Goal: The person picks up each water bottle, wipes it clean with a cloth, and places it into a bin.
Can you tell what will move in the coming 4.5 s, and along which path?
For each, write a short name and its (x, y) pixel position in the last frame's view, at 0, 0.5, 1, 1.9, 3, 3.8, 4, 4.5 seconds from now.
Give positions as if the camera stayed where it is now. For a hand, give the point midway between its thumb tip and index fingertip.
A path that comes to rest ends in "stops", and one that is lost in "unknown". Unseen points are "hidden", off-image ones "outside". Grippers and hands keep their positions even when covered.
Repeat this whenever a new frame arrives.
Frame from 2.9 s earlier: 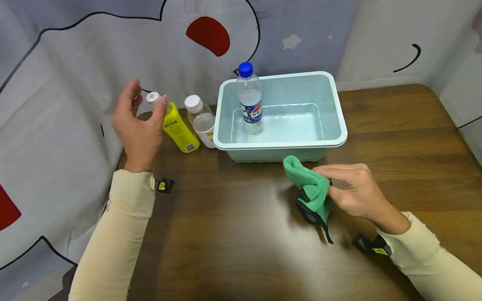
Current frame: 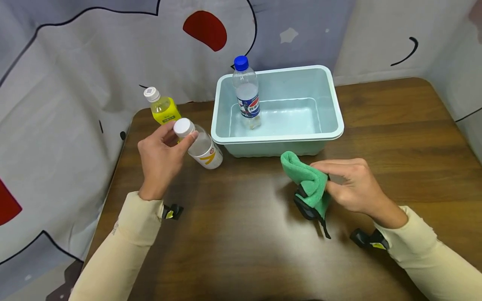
clear bottle with white cap: (200, 145) (207, 157) (215, 161) (240, 167) (265, 167) stops
green cloth with black trim: (308, 186) (310, 186) (309, 185) (305, 183) (305, 178) (292, 171) (289, 171) (287, 176)
left hand: (187, 130) (193, 141) (203, 147) (233, 154) (265, 155) stops
right hand: (311, 173) (313, 173) (312, 172) (308, 170) (313, 166) (296, 160) (291, 158) (293, 168)

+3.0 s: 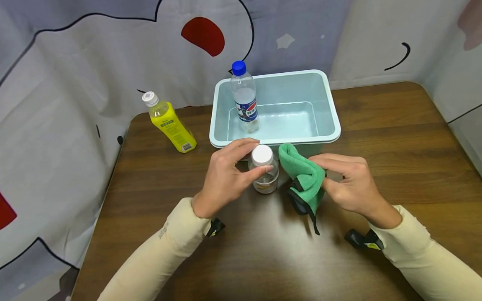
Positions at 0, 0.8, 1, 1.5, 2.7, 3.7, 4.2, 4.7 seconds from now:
green cloth with black trim: (304, 180) (291, 173) (287, 174) (286, 178) (306, 189) (288, 192) (300, 205) (304, 180)
right hand: (310, 168) (294, 162) (289, 161) (291, 171) (304, 177) (291, 185) (293, 199) (304, 170)

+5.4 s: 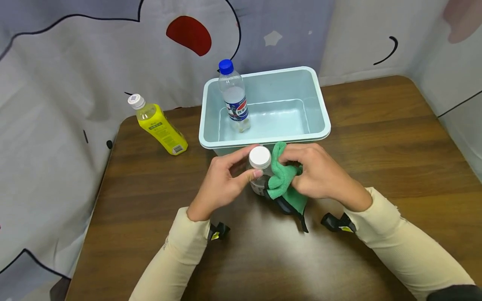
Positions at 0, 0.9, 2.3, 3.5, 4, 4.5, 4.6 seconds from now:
clear bottle with white cap: (261, 173) (263, 172) (267, 173) (269, 176) (270, 179) (269, 169) (269, 166)
green cloth with black trim: (285, 181) (296, 203) (293, 198) (292, 175) (296, 192) (301, 193) (302, 193)
left hand: (258, 160) (257, 160) (269, 161) (269, 163) (272, 174) (270, 165) (270, 162)
right hand: (287, 172) (292, 189) (295, 183) (289, 157) (302, 184) (302, 178) (303, 178)

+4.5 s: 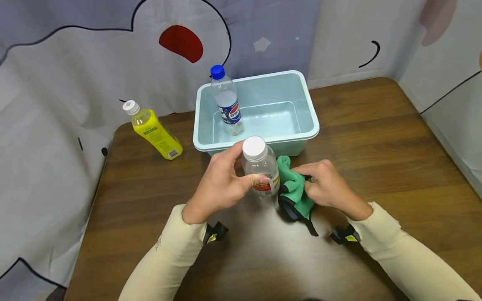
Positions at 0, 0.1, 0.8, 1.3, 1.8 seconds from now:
clear bottle with white cap: (261, 168) (260, 165) (259, 154) (256, 143) (253, 130)
left hand: (261, 163) (261, 160) (262, 150) (258, 138) (256, 126)

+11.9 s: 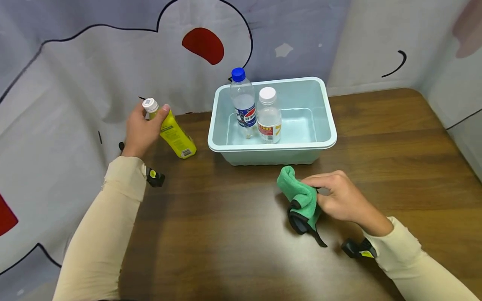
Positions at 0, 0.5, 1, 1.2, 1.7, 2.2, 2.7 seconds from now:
yellow bottle with white cap: (173, 133) (171, 133) (172, 136) (173, 137) (174, 141) (175, 146) (178, 150)
left hand: (162, 108) (164, 111) (163, 114) (165, 115) (166, 118) (168, 123) (170, 128)

